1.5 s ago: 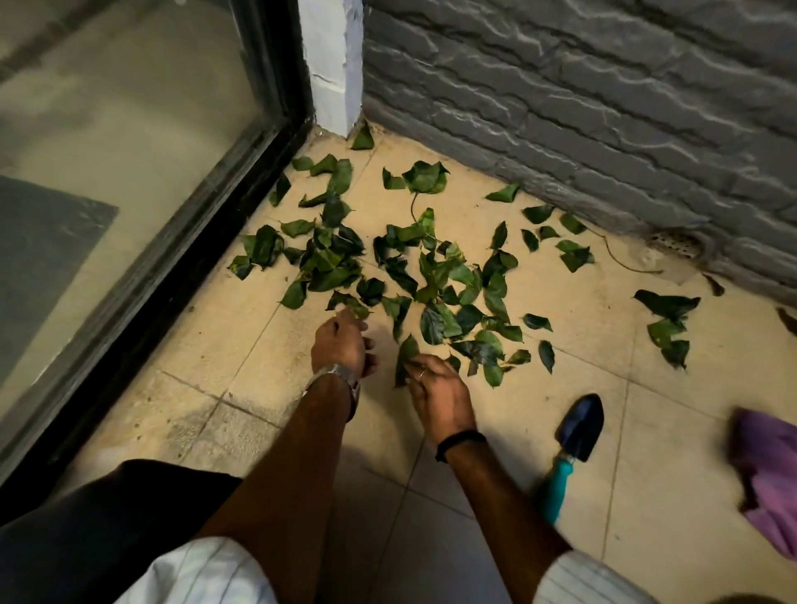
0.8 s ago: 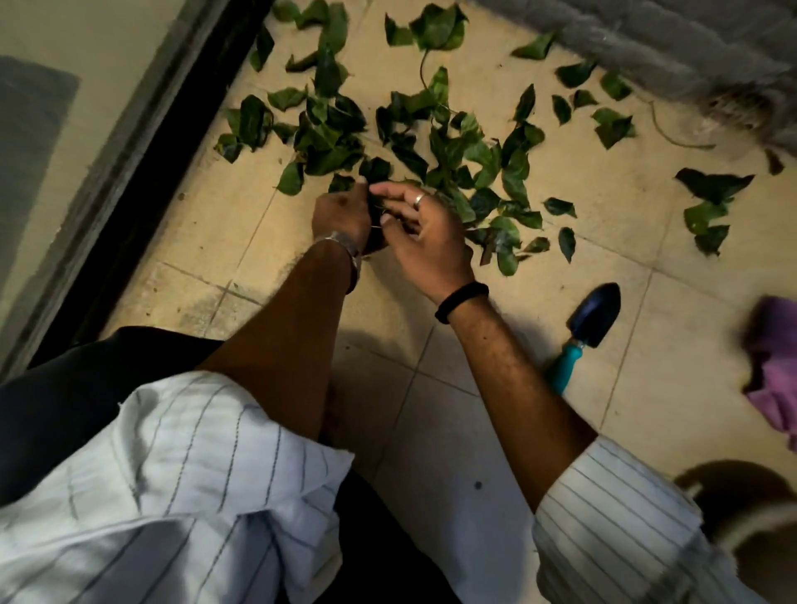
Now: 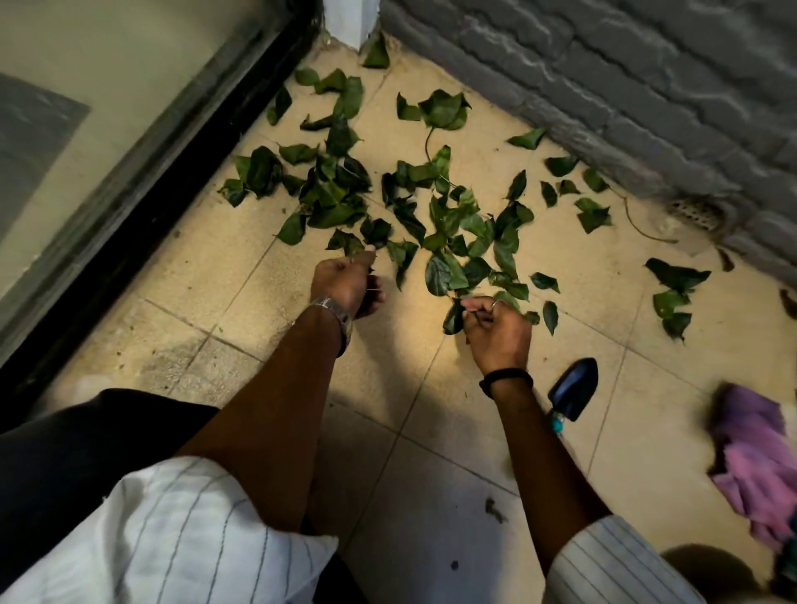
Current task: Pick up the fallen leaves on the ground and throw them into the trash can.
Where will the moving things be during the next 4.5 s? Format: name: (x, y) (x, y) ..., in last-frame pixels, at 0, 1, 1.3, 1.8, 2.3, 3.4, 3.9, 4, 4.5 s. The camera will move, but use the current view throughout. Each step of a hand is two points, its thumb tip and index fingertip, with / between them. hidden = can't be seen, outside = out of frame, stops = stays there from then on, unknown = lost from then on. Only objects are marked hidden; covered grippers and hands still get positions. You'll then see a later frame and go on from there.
bunch of green leaves: (371, 289) hidden hidden (413, 312) (397, 300) (406, 314) (414, 300) (408, 302) (395, 303)
left hand: (372, 249)/(373, 266) (374, 250)/(399, 275) (377, 234)/(389, 270) (394, 250)/(393, 280) (383, 242)/(393, 279) (407, 255)/(405, 295) (397, 249)/(402, 290) (396, 247)/(401, 292) (393, 247)/(398, 283)
right hand: (466, 314)/(459, 301) (445, 289)/(443, 268) (449, 280)/(448, 265) (424, 335)/(434, 299) (401, 319)/(389, 294) (403, 336)/(397, 310) (452, 329)/(451, 312) (453, 318)/(448, 307) (402, 320)/(394, 293)

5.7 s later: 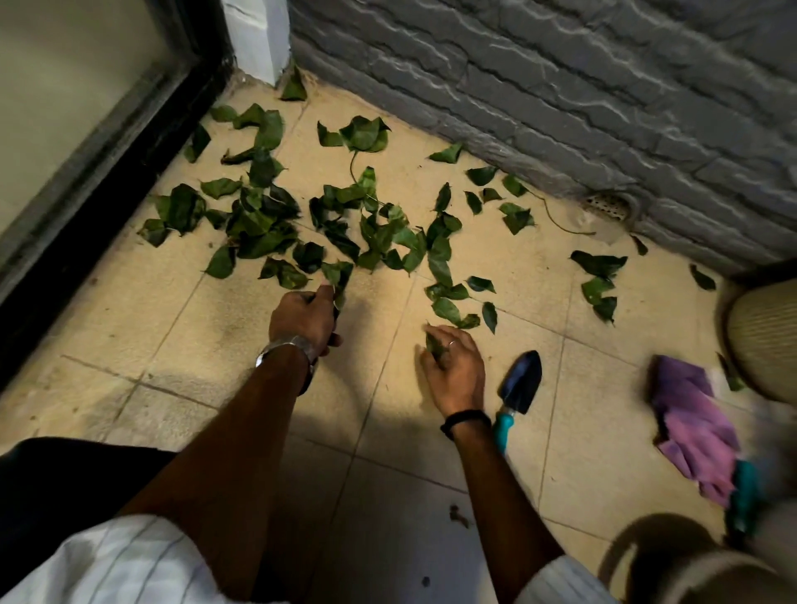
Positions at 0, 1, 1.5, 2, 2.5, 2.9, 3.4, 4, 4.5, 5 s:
bunch of green leaves: (331, 316) (335, 323) (363, 339) (365, 327) (356, 356) (356, 331) (353, 322) (354, 332) (346, 346) (341, 348)
narrow dark green leaf: (489, 316) (489, 316) (489, 316) (489, 316) (489, 316) (492, 313) (429, 286) hidden hidden hidden
small dark green leaf: (481, 284) (481, 284) (481, 284) (481, 284) (481, 284) (481, 284) (481, 284) (481, 284) (481, 284) (421, 292)
left hand: (327, 280)/(336, 311) (352, 304)/(349, 340) (380, 312)/(371, 349) (375, 316)/(384, 331) (372, 331)/(375, 356) (368, 315)/(371, 337) (373, 305)/(373, 339) (359, 288)/(360, 320) (349, 290)/(350, 323) (341, 289)/(341, 318)
right hand: (426, 351)/(426, 332) (448, 321)/(444, 310) (384, 372)/(372, 350) (469, 335)/(462, 325) (365, 377)/(358, 364) (495, 321)/(494, 306) (436, 289)/(432, 276) (353, 361)/(357, 323) (471, 331)/(460, 320) (416, 299)/(412, 290)

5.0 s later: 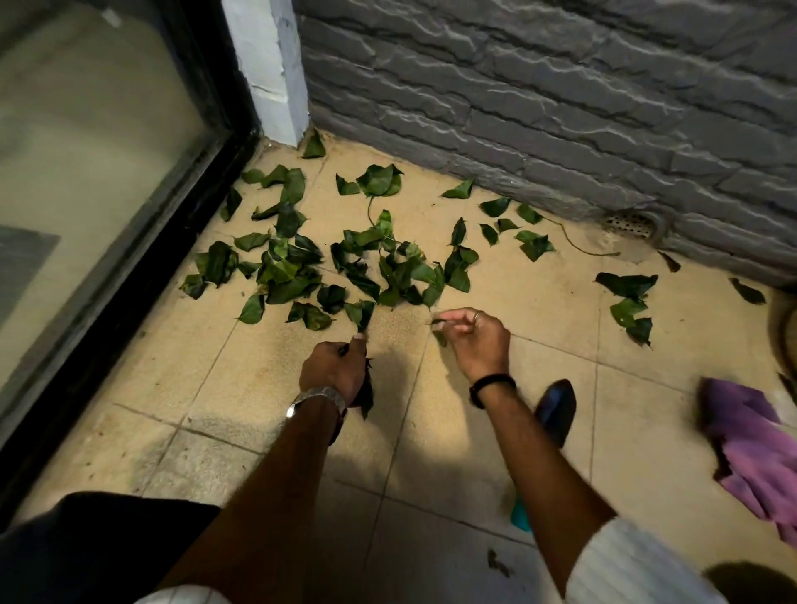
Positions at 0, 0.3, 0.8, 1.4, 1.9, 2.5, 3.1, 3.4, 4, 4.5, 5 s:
bunch of green leaves: (364, 386) (337, 379) (300, 372) (287, 377) (267, 381) (227, 400) (207, 408) (241, 385) (288, 375) (315, 392) (259, 391)
left hand: (360, 328)/(363, 356) (315, 329)/(325, 352) (268, 343)/(291, 358) (261, 343)/(285, 359) (229, 356)/(254, 374) (183, 377)/(215, 391) (179, 375)/(212, 397) (210, 354)/(244, 376) (268, 339)/(293, 365) (302, 354)/(321, 367) (207, 381)/(226, 398)
right hand: (435, 333)/(430, 324) (348, 384)/(326, 367) (311, 325)/(302, 314) (311, 328)/(300, 320) (252, 322)/(238, 305) (199, 302)/(198, 302) (216, 315)/(203, 328) (242, 289)/(223, 278) (289, 388)/(276, 373) (323, 393)/(303, 380) (294, 343)/(286, 332)

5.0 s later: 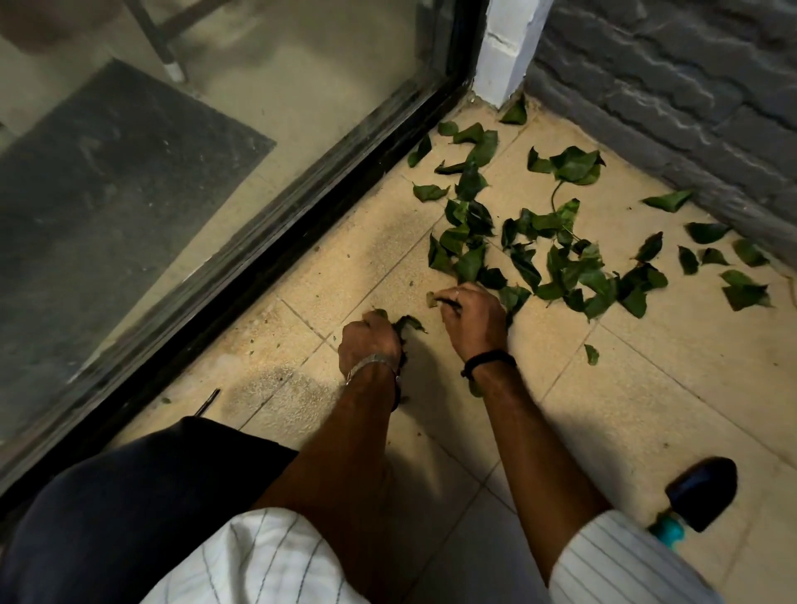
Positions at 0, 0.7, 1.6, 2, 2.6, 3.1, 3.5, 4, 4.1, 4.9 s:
bunch of green leaves: (402, 336) (431, 349) (436, 341) (439, 340) (443, 347) (451, 346) (451, 349) (468, 364) (461, 360) (438, 343)
left hand: (365, 310)/(370, 331) (420, 304)/(433, 334) (420, 293)/(430, 329) (424, 297)/(434, 331) (431, 307)/(436, 334) (450, 305)/(451, 334) (441, 305)/(446, 336) (478, 310)/(473, 348) (464, 305)/(459, 342) (421, 297)/(431, 329)
right hand: (446, 304)/(441, 291) (432, 361)/(436, 307) (484, 313)/(476, 299) (459, 316)/(446, 311) (501, 323)/(496, 300) (504, 351)/(503, 336) (525, 329)/(534, 302) (476, 371)/(466, 357) (478, 368)/(467, 350) (464, 306)/(466, 297)

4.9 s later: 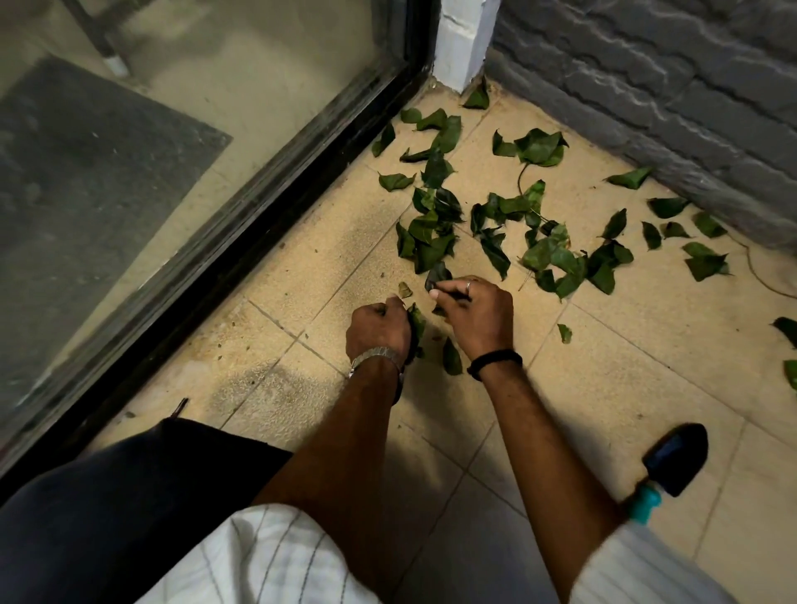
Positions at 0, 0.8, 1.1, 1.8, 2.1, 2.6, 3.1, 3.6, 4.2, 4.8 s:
bunch of green leaves: (412, 334) (419, 334) (399, 329) (410, 332) (435, 339) (394, 326) (384, 330) (407, 329) (418, 327) (429, 332)
left hand: (391, 288)/(404, 320) (413, 298)/(415, 326) (374, 300)/(379, 310) (388, 288)/(398, 316) (431, 297)/(431, 325) (365, 295)/(379, 320) (362, 291)/(376, 322) (382, 281)/(398, 299) (391, 290)/(402, 316) (409, 291)/(417, 314)
right hand: (436, 294)/(437, 285) (459, 337)/(456, 322) (433, 331)/(425, 316) (561, 344)/(554, 336) (460, 342)/(456, 325) (413, 274)/(414, 263) (412, 293)/(401, 281) (407, 307)/(395, 305) (465, 227)/(459, 224) (461, 337)/(454, 327)

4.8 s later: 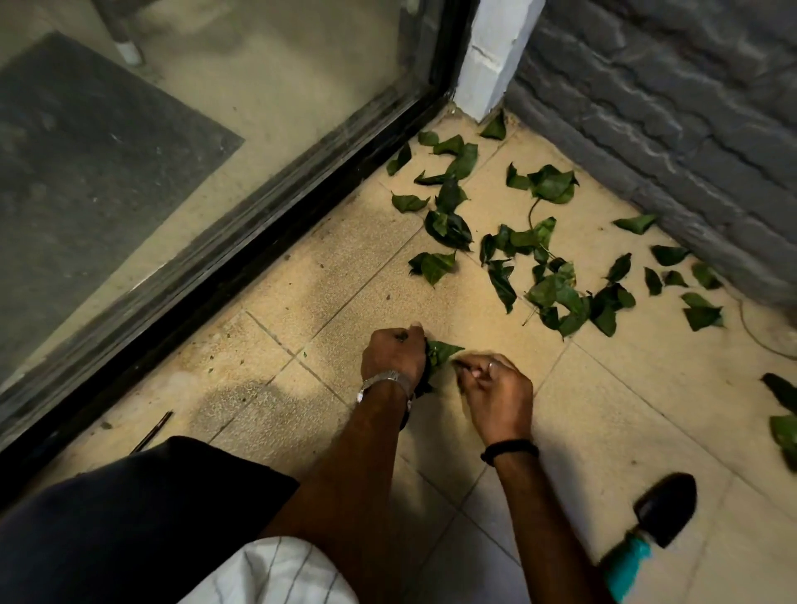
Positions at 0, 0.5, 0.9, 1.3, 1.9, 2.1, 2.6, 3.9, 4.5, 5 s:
bunch of green leaves: (433, 361) (434, 354) (406, 350) (395, 341) (364, 321) (423, 344) (445, 367) (451, 374) (450, 370) (467, 347)
left hand: (416, 318)/(422, 342) (412, 314)/(419, 337) (379, 311)/(390, 341) (361, 303)/(378, 333) (336, 299)/(354, 322) (415, 307)/(420, 329) (434, 320)/(432, 360) (453, 329)/(450, 348) (455, 326)/(449, 356) (457, 307)/(448, 316)
right hand: (464, 369)/(458, 358) (450, 323)/(433, 322) (452, 276)/(446, 262) (425, 310)/(410, 294) (386, 440)/(386, 417) (477, 422)/(470, 406) (504, 324)/(497, 300) (532, 343)/(528, 336) (485, 378)/(477, 363) (481, 412)/(506, 355)

